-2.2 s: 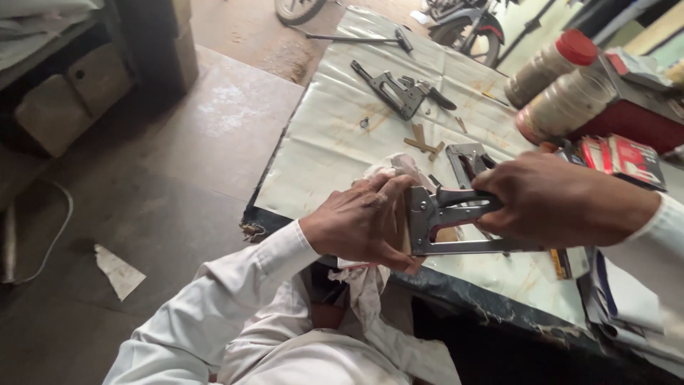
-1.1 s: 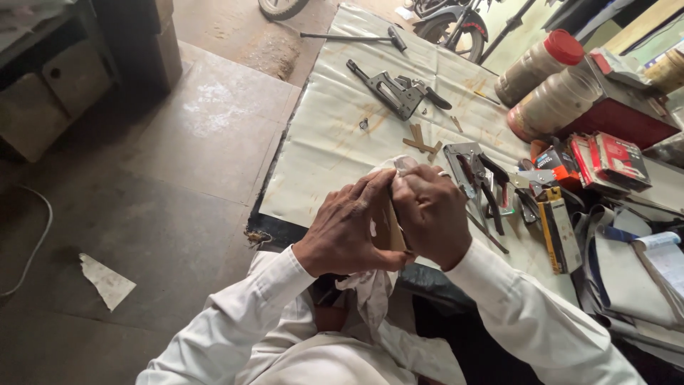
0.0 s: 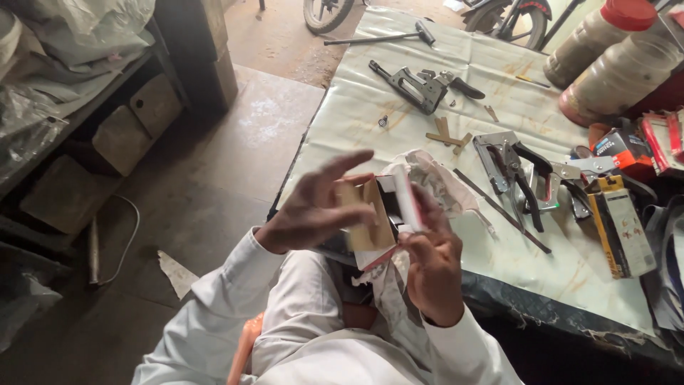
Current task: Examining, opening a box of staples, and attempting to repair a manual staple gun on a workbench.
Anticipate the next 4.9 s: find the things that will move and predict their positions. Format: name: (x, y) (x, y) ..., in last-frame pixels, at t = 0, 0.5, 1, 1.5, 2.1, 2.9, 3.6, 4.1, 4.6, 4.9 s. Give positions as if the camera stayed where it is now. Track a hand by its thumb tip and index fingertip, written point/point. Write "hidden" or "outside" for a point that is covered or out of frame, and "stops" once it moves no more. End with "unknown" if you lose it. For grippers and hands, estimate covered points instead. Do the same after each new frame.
red and white Miles cardboard box: (381, 222) (362, 225) (354, 226) (360, 225) (382, 227) (369, 229) (368, 226) (390, 207) (402, 206) (395, 208)
left hand: (373, 229)/(375, 160) (342, 211)/(356, 175) (333, 231)/(347, 174) (353, 220)/(353, 168) (383, 149)/(370, 172) (338, 179)/(376, 184) (379, 281)/(343, 179) (369, 223)/(385, 191) (365, 208)/(373, 185) (365, 207)/(372, 188)
right hand: (405, 240)/(412, 187) (384, 234)/(392, 194) (377, 229)/(376, 195) (381, 246)/(382, 205) (417, 256)/(403, 227) (388, 259)/(390, 211) (370, 267)/(366, 186) (433, 205)/(435, 191) (455, 212)/(447, 212) (443, 228)/(440, 216)

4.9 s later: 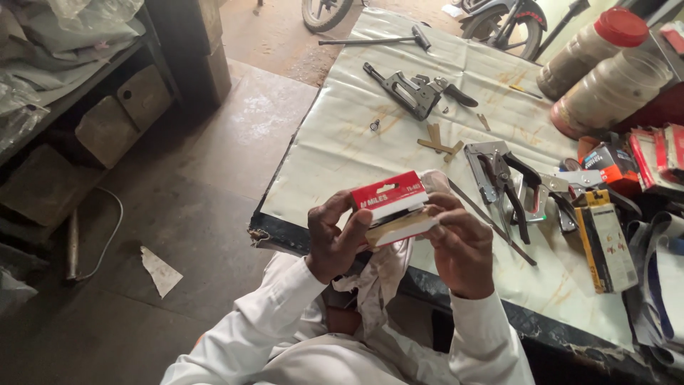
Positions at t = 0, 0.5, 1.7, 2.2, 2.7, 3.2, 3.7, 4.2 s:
left hand: (362, 209)/(369, 190) (366, 219)/(368, 188) (371, 219)/(357, 167) (371, 207)/(361, 171) (362, 188)/(377, 170) (372, 208)/(373, 185) (374, 217)/(379, 173) (375, 232)/(364, 187)
right hand: (438, 232)/(436, 221) (424, 235)/(427, 224) (426, 214)/(421, 206) (412, 195)/(407, 176) (419, 175)/(412, 169) (410, 201)/(406, 188) (412, 210)/(402, 174) (414, 208)/(406, 183)

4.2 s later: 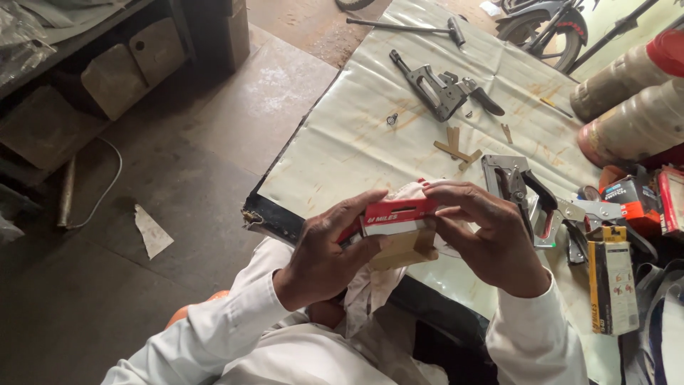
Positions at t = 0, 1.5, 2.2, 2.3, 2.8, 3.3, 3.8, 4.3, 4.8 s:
red and white Miles cardboard box: (398, 226) (403, 219) (397, 216) (398, 217) (397, 221) (395, 217) (401, 216) (407, 219) (412, 237)
left hand: (386, 241)/(381, 190) (375, 221)/(391, 186) (368, 193)/(383, 172) (365, 190)/(381, 171) (360, 224)/(378, 162) (366, 185)/(390, 182) (376, 194)/(392, 176) (382, 217)/(385, 174) (393, 268)/(395, 210)
right hand: (431, 222)/(427, 194) (435, 239)/(444, 226) (438, 237)/(445, 224) (437, 246)/(444, 237) (432, 247)/(439, 236) (433, 243)/(441, 230) (436, 211)/(434, 202) (433, 214)/(456, 178) (465, 248)/(460, 210)

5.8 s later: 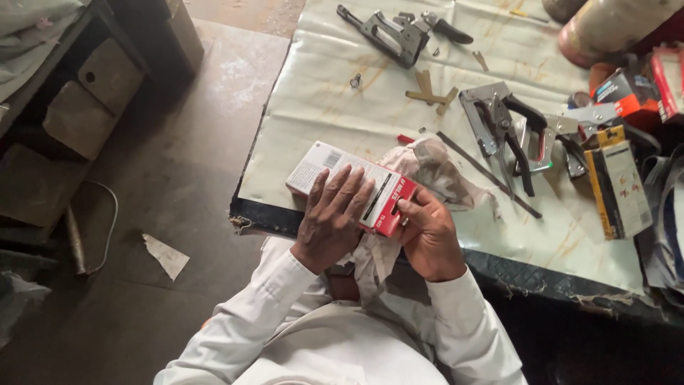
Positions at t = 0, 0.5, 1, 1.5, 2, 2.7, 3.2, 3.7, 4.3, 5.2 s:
red and white Miles cardboard box: (351, 188) (352, 193) (341, 183) (336, 186) (382, 191) (356, 208) (352, 227) (340, 220) (343, 216) (337, 217)
left hand: (359, 214)/(370, 179) (339, 231)/(330, 195) (330, 203)/(339, 194) (343, 210)/(347, 190) (393, 219)/(411, 212) (319, 224)/(328, 197) (305, 232)/(316, 203) (312, 223)/(315, 200) (294, 210)/(304, 186) (292, 193)/(314, 194)
right hand: (405, 203)/(396, 183) (404, 211)/(397, 186) (389, 218)/(386, 193) (387, 223)/(395, 202) (432, 221)/(448, 203) (373, 231)/(375, 222) (384, 268)/(395, 247) (360, 223)/(341, 194) (365, 181)/(349, 172) (362, 247)/(357, 238)

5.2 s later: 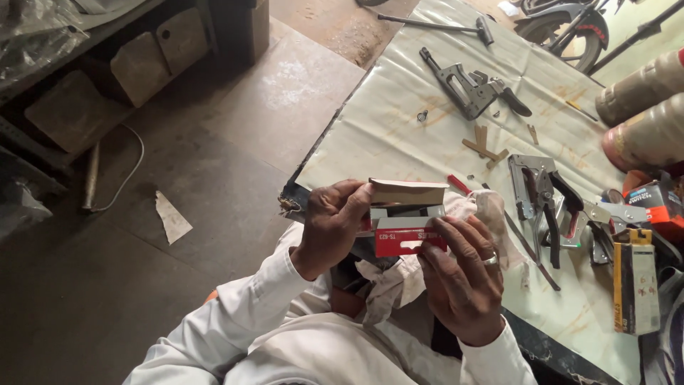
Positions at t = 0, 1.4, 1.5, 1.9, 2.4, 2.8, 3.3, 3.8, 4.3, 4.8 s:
red and white Miles cardboard box: (405, 218) (408, 218) (415, 220) (435, 223) (426, 211) (441, 204) (440, 201) stops
left hand: (369, 187)/(383, 194) (374, 203)/(390, 211) (381, 201)/(396, 206) (405, 198)/(419, 207) (392, 183)/(390, 178) (413, 204)/(420, 191) (419, 186)/(412, 190) (410, 186)/(410, 151) (410, 185)/(424, 165) (410, 178)/(405, 166)
right hand: (421, 251)/(427, 239) (427, 248)/(446, 222) (434, 248)/(452, 226) (448, 253)/(469, 237) (440, 245)/(459, 233) (451, 228)/(462, 221) (464, 204)/(478, 197) (465, 197)/(469, 180) (468, 202)/(461, 185) (469, 203)/(481, 187)

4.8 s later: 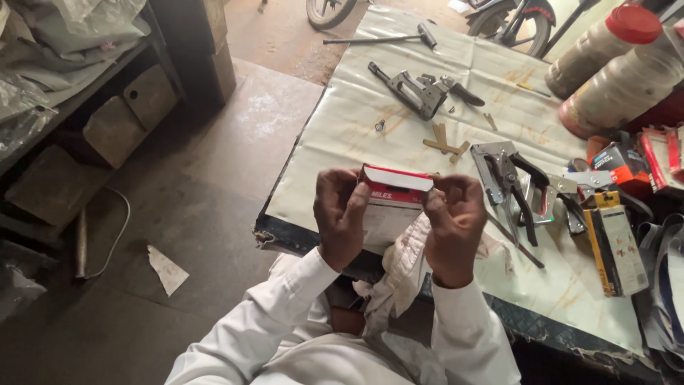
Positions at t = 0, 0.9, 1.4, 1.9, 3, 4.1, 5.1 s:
left hand: (363, 185)/(357, 175) (371, 183)/(386, 177) (368, 189)/(383, 177) (367, 174)/(367, 155) (370, 223)/(371, 204) (368, 221)/(365, 210) (361, 206)/(348, 179)
right hand: (427, 197)/(435, 179) (426, 217)/(428, 206) (421, 225)/(424, 213) (411, 235)/(422, 211) (394, 221)/(403, 209) (439, 200)/(443, 182) (419, 216)/(423, 199)

